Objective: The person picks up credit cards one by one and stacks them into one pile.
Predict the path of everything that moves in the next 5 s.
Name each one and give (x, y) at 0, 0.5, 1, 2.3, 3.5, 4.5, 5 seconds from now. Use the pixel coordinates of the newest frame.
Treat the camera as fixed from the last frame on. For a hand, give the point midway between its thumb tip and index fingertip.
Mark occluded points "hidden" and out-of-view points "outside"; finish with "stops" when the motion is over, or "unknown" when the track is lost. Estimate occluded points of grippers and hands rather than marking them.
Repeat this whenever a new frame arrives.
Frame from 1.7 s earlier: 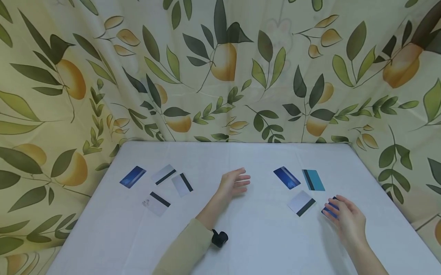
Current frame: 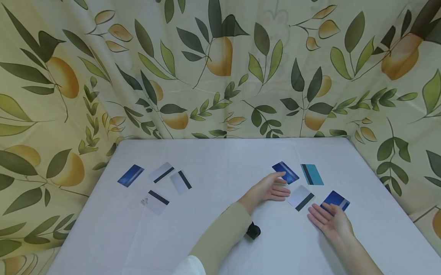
white card with black stripe: (300, 199) (300, 199) (301, 199) (297, 200) (279, 192) (261, 191) (254, 203)
left hand: (294, 178) (295, 179) (295, 181) (296, 189) (279, 188) (259, 183) (250, 191)
right hand: (336, 203) (335, 203) (331, 200) (323, 201) (296, 191) (276, 188) (266, 197)

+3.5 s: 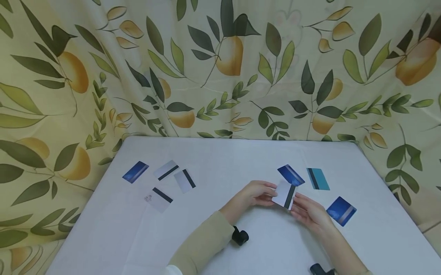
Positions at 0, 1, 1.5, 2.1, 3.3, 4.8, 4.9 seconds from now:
white card with black stripe: (285, 195) (266, 194) (259, 205) (256, 196) (244, 177) (239, 180) (239, 180)
left hand: (285, 191) (264, 186) (255, 193) (251, 188) (241, 179) (236, 178) (236, 178)
right hand: (302, 194) (282, 191) (271, 199) (276, 187) (264, 179) (259, 180) (259, 180)

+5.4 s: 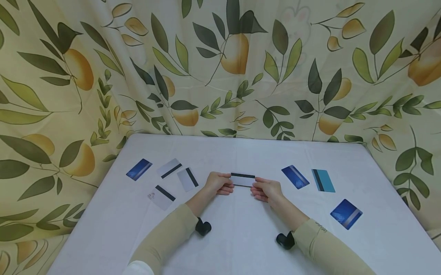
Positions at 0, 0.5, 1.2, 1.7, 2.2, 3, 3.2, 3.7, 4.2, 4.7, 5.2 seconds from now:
left hand: (240, 179) (240, 179) (238, 178) (250, 171) (270, 163) (284, 159) (287, 159) (290, 161) stops
right hand: (262, 180) (262, 181) (263, 180) (285, 175) (311, 181) (328, 188) (326, 187) (323, 185) unknown

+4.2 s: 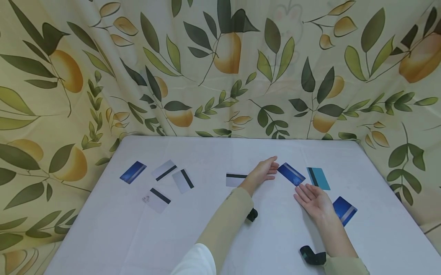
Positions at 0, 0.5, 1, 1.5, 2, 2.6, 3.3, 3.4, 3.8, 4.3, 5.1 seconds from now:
blue card with silver stripe: (291, 174) (290, 175) (288, 176) (287, 177) (287, 178) (283, 179) (284, 180) (284, 178) (283, 176) (273, 174) (255, 176)
left hand: (286, 161) (285, 162) (285, 163) (284, 165) (282, 167) (279, 173) (279, 178) (279, 178) (277, 176) (268, 174) (251, 178)

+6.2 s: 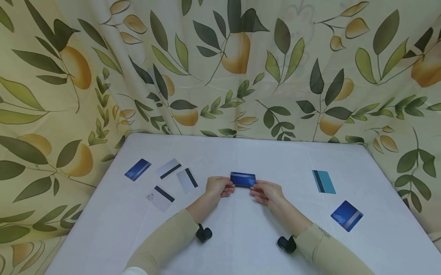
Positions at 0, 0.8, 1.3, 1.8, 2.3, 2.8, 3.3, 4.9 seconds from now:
left hand: (240, 181) (239, 181) (240, 181) (240, 182) (239, 182) (239, 182) (238, 181) (298, 191)
right hand: (263, 182) (262, 183) (262, 182) (261, 184) (261, 184) (261, 184) (263, 183) (339, 196)

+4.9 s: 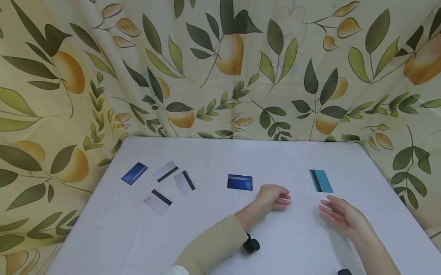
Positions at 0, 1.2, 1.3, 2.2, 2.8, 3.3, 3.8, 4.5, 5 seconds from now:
blue card with silver stripe: (344, 215) (344, 215) (344, 215) (341, 215) (340, 215) (338, 211) (337, 212) (334, 214) (331, 218)
left hand: (295, 191) (328, 193) (330, 193) (335, 197) (333, 196) (334, 196) (332, 197) (329, 203) (326, 207)

